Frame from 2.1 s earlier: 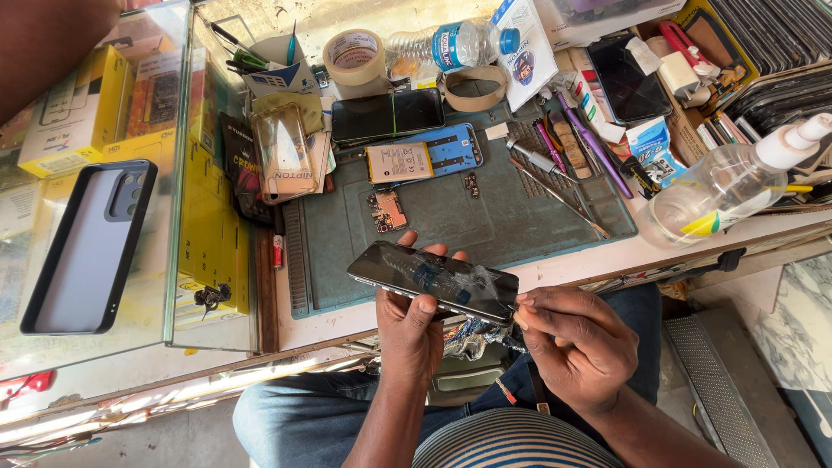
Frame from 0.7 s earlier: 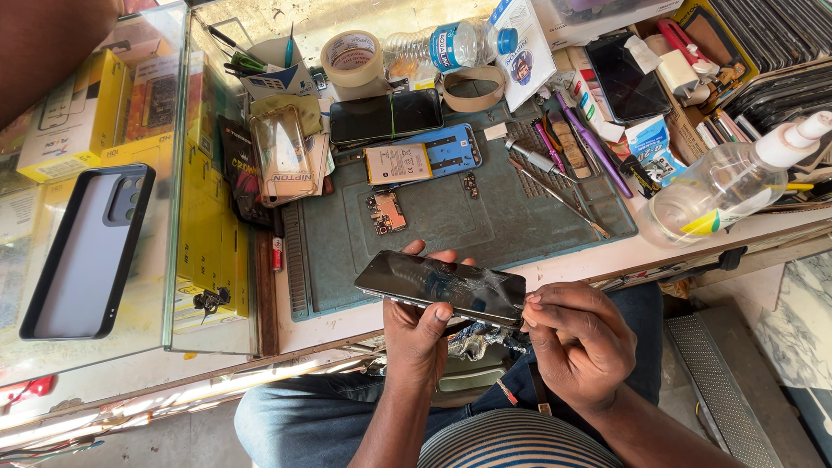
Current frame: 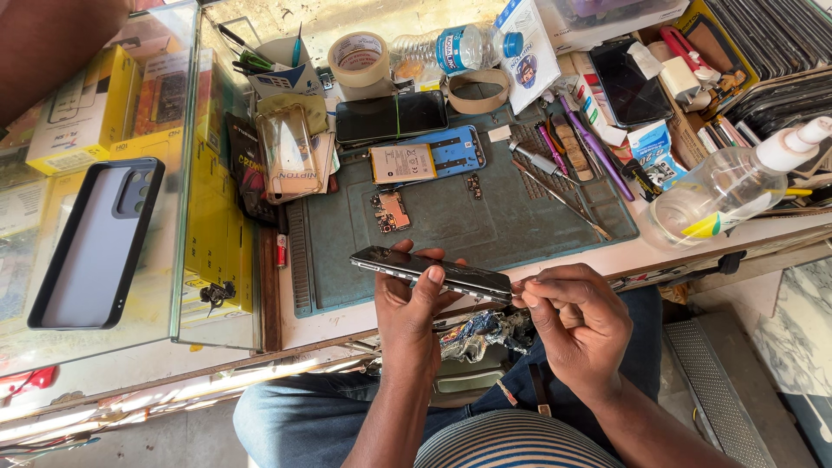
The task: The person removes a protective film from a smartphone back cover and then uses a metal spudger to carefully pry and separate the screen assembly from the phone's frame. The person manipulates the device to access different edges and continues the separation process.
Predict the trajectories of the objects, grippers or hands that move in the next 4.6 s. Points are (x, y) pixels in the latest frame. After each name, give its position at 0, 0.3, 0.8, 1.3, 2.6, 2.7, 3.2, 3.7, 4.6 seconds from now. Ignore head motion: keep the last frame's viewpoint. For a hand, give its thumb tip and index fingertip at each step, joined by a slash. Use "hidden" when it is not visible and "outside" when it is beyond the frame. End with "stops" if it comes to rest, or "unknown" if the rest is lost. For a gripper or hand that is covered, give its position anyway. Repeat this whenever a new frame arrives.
phone screen assembly: (433, 268) (440, 267) (441, 267) (422, 264) (479, 249) (491, 238) (567, 199) (570, 203) (570, 208)
phone frame with copper-coloured plate: (429, 279) (436, 277) (438, 282) (418, 281) (441, 301) (440, 299) (429, 296) (419, 289) (460, 229)
thin metal pry tool: (514, 295) (519, 288) (519, 293) (558, 176) hidden hidden hidden hidden hidden
left hand: (439, 268)/(410, 243) (446, 269)/(415, 244) (449, 273)/(421, 245) (430, 278)/(401, 238) (462, 309)/(424, 242) (459, 307)/(422, 242) (447, 305)/(411, 240) (431, 300)/(387, 232) (491, 252)/(428, 199)
right hand: (530, 296)/(531, 285) (529, 291)/(532, 277) (529, 295)/(532, 281) (579, 194)/(570, 179) (520, 310)/(502, 264) (531, 300)/(511, 256) (599, 249)/(563, 224) (619, 243)/(568, 226) (623, 227)/(570, 217)

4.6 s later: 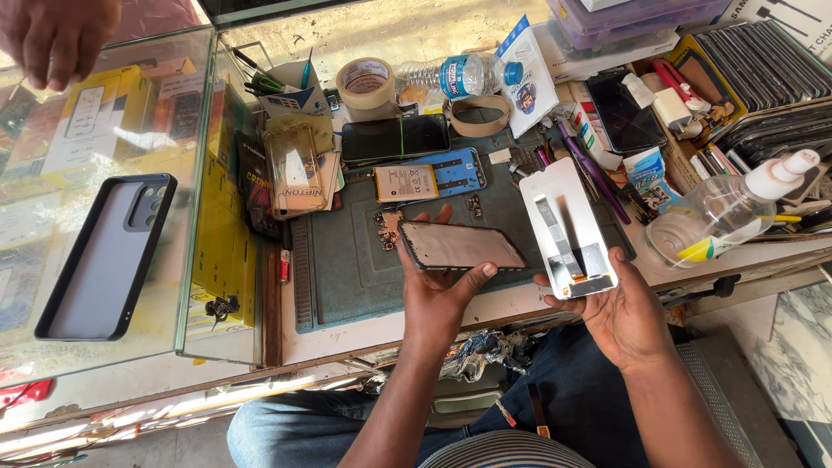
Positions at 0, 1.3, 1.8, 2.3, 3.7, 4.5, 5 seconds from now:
phone screen assembly: (567, 229) (567, 228) (562, 232) (486, 268) (429, 285) (396, 280) (345, 281)
phone frame with copper-coloured plate: (462, 247) (482, 252) (488, 250) stops
left hand: (491, 270)/(430, 217) (467, 290)/(417, 240) (467, 293)/(433, 236) (469, 286)/(466, 282) (432, 296)/(423, 282) (398, 281)/(391, 270) (336, 283)/(337, 272)
right hand: (618, 248)/(568, 238) (619, 251)/(565, 243) (620, 254)/(557, 249) (557, 274)/(495, 278) (548, 269)/(544, 244) (563, 215)/(563, 206) (556, 209)/(563, 203)

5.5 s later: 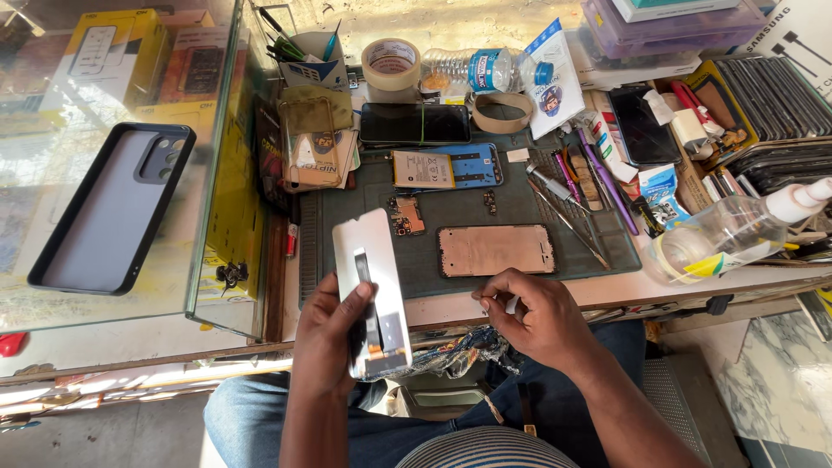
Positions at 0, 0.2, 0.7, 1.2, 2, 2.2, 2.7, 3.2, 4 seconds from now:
phone screen assembly: (372, 294) (377, 307) (354, 301) (354, 298) (356, 297) (356, 297) (367, 301) (394, 296) (419, 330)
thin metal pry tool: (486, 302) (481, 291) (462, 299) (443, 297) (432, 299) (429, 320) (462, 319) (514, 290) (507, 290)
left hand: (371, 285)/(372, 277) (370, 299)/(377, 287) (347, 299)/(352, 281) (348, 297)/(355, 280) (351, 294)/(354, 286) (351, 295)/(355, 286) (362, 296)/(365, 285) (395, 301)/(389, 294) (426, 332)/(414, 307)
right hand: (484, 302)/(490, 298) (482, 297)/(486, 290) (472, 307)/(466, 298) (458, 305)/(455, 297) (442, 306)/(438, 298) (441, 322)/(433, 317) (469, 321)/(467, 318) (496, 291)/(490, 284) (494, 295)/(487, 282)

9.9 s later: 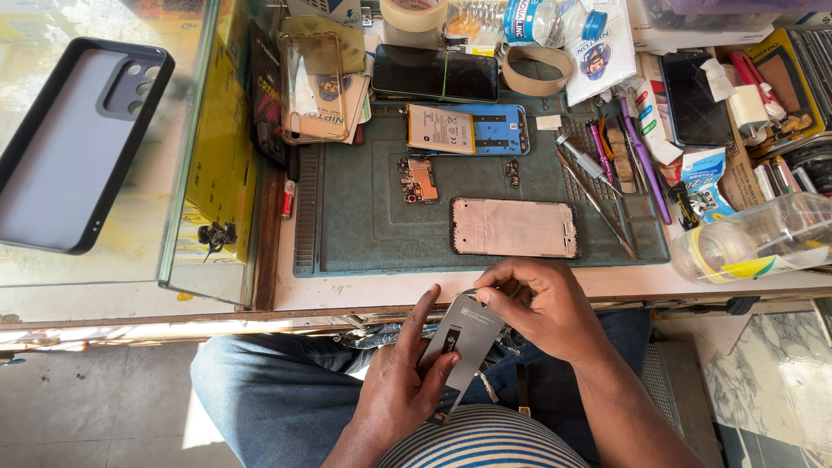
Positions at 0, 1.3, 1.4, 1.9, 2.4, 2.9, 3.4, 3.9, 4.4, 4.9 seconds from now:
phone screen assembly: (458, 351) (458, 359) (456, 364) (439, 374) (437, 363) (411, 345) (396, 341) stops
thin metal pry tool: (472, 290) (475, 291) (471, 292) (450, 282) (499, 309) (492, 304) (485, 300) (475, 298) (470, 299) (466, 306)
left hand: (453, 356)/(425, 289) (451, 371)/(438, 306) (453, 372)/(443, 322) (438, 381)/(423, 346) (430, 383)/(421, 334) (424, 382)/(434, 339) (419, 337)/(422, 334) (409, 337)/(412, 331) stops
right hand: (481, 296)/(479, 290) (479, 301)/(479, 299) (474, 300)/(474, 299) (453, 292)/(450, 282) (470, 328)/(477, 317) (480, 328)/(477, 323) (494, 325)/(490, 302) (484, 318)/(477, 295) (479, 316)/(485, 311) (474, 323)/(481, 318)

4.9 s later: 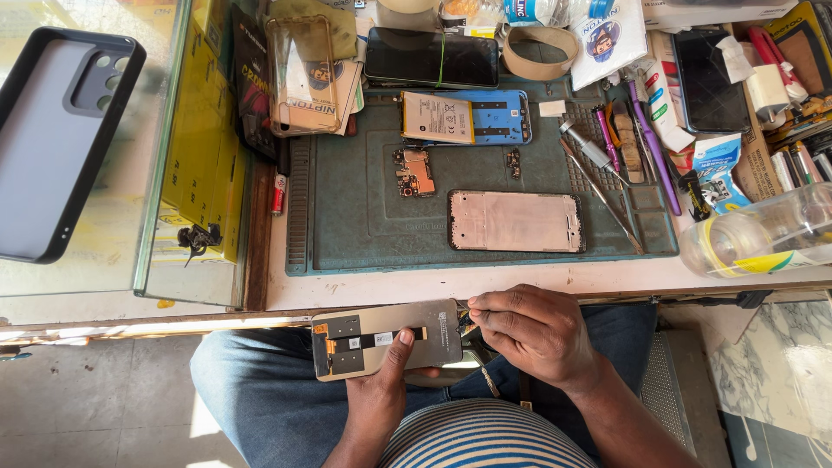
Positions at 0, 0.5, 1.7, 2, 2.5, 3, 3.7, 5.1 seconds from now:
phone screen assembly: (387, 339) (388, 339) (385, 325) (386, 326) (386, 325) (383, 327) (385, 339) (403, 322)
left hand: (407, 334)/(410, 326) (406, 333)/(408, 325) (407, 327)/(405, 316) (407, 325)/(405, 314) (408, 326)/(404, 314) (404, 327)/(403, 316) (407, 344)/(404, 332) (423, 326)/(418, 312)
right hand: (474, 326)/(481, 321) (473, 326)/(479, 321) (486, 321)/(491, 318) (484, 321)/(491, 320) (478, 319)/(481, 315) (478, 311)/(481, 306) (480, 310)/(479, 302) (486, 314)/(489, 309)

